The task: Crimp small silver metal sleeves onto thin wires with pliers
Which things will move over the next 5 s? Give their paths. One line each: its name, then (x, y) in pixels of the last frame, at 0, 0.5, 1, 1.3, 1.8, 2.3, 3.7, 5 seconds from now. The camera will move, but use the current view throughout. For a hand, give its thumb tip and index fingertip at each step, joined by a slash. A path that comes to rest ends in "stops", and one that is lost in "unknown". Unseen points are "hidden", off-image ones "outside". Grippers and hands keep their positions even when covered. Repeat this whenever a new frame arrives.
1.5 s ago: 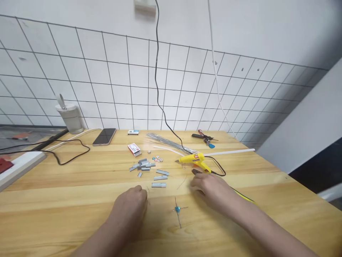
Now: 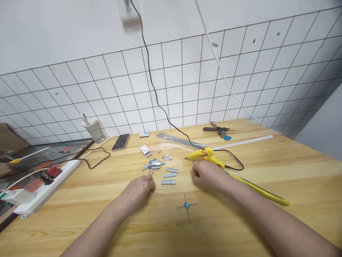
short thin silver wire: (157, 193) (156, 189) (166, 182) (168, 178) (170, 180) (164, 178) (170, 182) (161, 175)
short thin silver wire: hidden hidden (179, 183) (176, 168) (173, 179) (176, 177) (168, 180) (159, 174)
left hand: (147, 190)/(150, 199) (144, 189)/(147, 197) (161, 181)/(160, 181) (170, 174)/(168, 179) (171, 176)/(171, 184) (169, 177)/(169, 183) (173, 181)/(174, 190) (163, 172)/(164, 176)
right hand: (199, 178)/(199, 181) (197, 176)/(196, 178) (189, 182)/(188, 187) (184, 176)/(184, 179) (172, 183)/(174, 183) (177, 164)/(178, 172) (171, 173)/(169, 172) (162, 189)/(172, 198)

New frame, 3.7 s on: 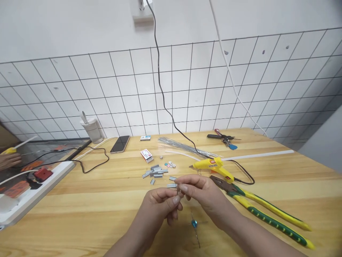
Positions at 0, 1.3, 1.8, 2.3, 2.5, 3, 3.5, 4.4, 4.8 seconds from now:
short thin silver wire: (178, 196) (167, 186) (169, 197) (171, 193) (172, 195) (175, 194) (167, 189) (177, 202) (173, 196)
short thin silver wire: (178, 194) (167, 186) (169, 197) (171, 193) (172, 195) (175, 194) hidden hidden hidden
short thin silver wire: hidden hidden hidden (203, 188) (192, 186) (177, 193) (168, 194) hidden hidden
left hand: (183, 196)/(182, 205) (171, 184)/(171, 188) (168, 184)/(168, 185) (173, 186)/(172, 188) (176, 188)/(174, 190) (176, 190)/(177, 193) (170, 184)/(169, 193) (177, 197)/(177, 197) (176, 193)/(174, 192)
right hand: (180, 186)/(176, 184) (169, 203)/(179, 216) (180, 206)/(185, 216) (213, 191)/(212, 196) (199, 193)/(200, 196) (175, 194)/(179, 198) (170, 205)/(172, 207) (179, 221)/(186, 227) (175, 211)/(180, 221)

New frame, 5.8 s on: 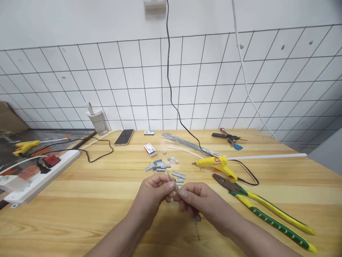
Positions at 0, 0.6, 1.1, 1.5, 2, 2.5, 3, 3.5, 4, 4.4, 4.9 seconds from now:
short thin silver wire: (174, 186) (174, 188) (174, 192) (174, 192) (173, 194) (175, 191) (173, 194) (175, 194) (180, 200) (181, 194) (182, 197)
left hand: (177, 183)/(175, 184) (174, 181)/(174, 181) (172, 180)/(171, 181) (172, 177)/(174, 178) (173, 178)/(174, 186) (172, 176)/(173, 177) (171, 178)/(172, 180) (175, 180)/(176, 180) (185, 191)/(185, 193) (188, 198)/(187, 195) (189, 197)/(189, 200)
right hand: (179, 191)/(180, 204) (177, 198)/(182, 206) (177, 201)/(184, 214) (176, 201)/(182, 215) (176, 201)/(182, 213) (179, 197)/(184, 210) (176, 204)/(190, 213) (174, 202)/(182, 208) (181, 230)/(173, 178) (181, 215)/(178, 178) (185, 187)/(184, 188)

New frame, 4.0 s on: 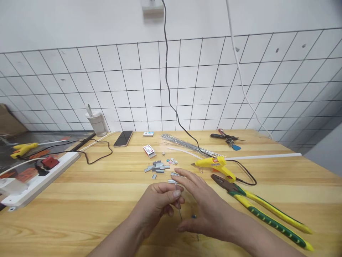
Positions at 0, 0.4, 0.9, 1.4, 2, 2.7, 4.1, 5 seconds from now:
short thin silver wire: (178, 201) (180, 195) (181, 198) (181, 193) (176, 188) (176, 188) (180, 188) (182, 193)
short thin silver wire: hidden hidden hidden hidden (182, 180) (182, 181) (191, 185) (188, 185)
left hand: (183, 191)/(183, 194) (186, 199)/(186, 196) (187, 198)/(187, 201) (186, 195)/(186, 199) (183, 191)/(182, 196) (184, 190)/(182, 194) (184, 194)/(179, 193) (183, 197)/(179, 199)
right hand: (180, 231)/(172, 179) (180, 215)/(176, 178) (183, 188)/(182, 189) (180, 187)/(181, 190) (182, 184)/(181, 190) (180, 184)/(181, 190) (194, 184)/(192, 189) (193, 186)/(191, 192)

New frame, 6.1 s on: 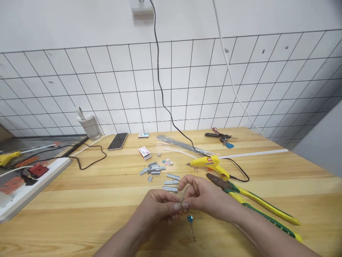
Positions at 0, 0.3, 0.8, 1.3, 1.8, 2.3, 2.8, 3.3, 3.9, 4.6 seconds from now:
short thin silver wire: (178, 204) (178, 205) (172, 191) (176, 198) (174, 191) (172, 192) (166, 195) (170, 197) (173, 197) (170, 196)
short thin silver wire: (183, 196) (182, 196) (181, 194) (179, 192) hidden hidden hidden (172, 190) (170, 191) (177, 194)
left hand: (185, 206)/(183, 209) (183, 203)/(183, 210) (175, 190)/(171, 199) (179, 195)/(177, 201) (176, 189)/(172, 201) (177, 191)/(174, 201) (170, 185)/(168, 195) (174, 187)/(172, 199) stops
right hand: (183, 206)/(181, 191) (182, 205)/(180, 189) (179, 196)/(182, 203) (181, 202)/(185, 207) (177, 198)/(174, 178) (178, 197)/(172, 182) (179, 192)/(181, 194) (176, 189)/(177, 190) (174, 195)/(173, 190) (179, 186)/(173, 184)

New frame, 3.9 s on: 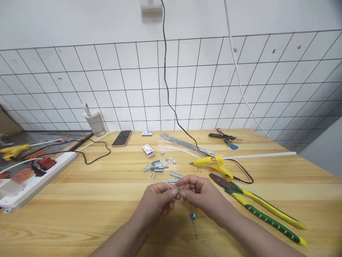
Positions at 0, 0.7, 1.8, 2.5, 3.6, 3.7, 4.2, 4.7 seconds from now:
short thin silver wire: (176, 194) (174, 192) (184, 202) (186, 204) (179, 188) (179, 193) (181, 201) (182, 204)
short thin silver wire: (174, 188) (180, 192) (183, 202) (184, 205) (179, 193) (180, 196) (184, 206) (183, 207)
left hand: (180, 188)/(178, 199) (178, 186)/(175, 198) (187, 202)/(183, 214) (188, 205)/(184, 216) (180, 192)/(176, 197) (181, 194)/(177, 198) (181, 200)/(177, 207) (183, 203)/(178, 209)
right hand: (177, 192)/(176, 188) (182, 183)/(177, 182) (198, 246)/(173, 183) (198, 249)/(173, 187) (184, 188)/(185, 192) (187, 190)/(185, 194) (184, 196)/(185, 197) (182, 200)/(189, 203)

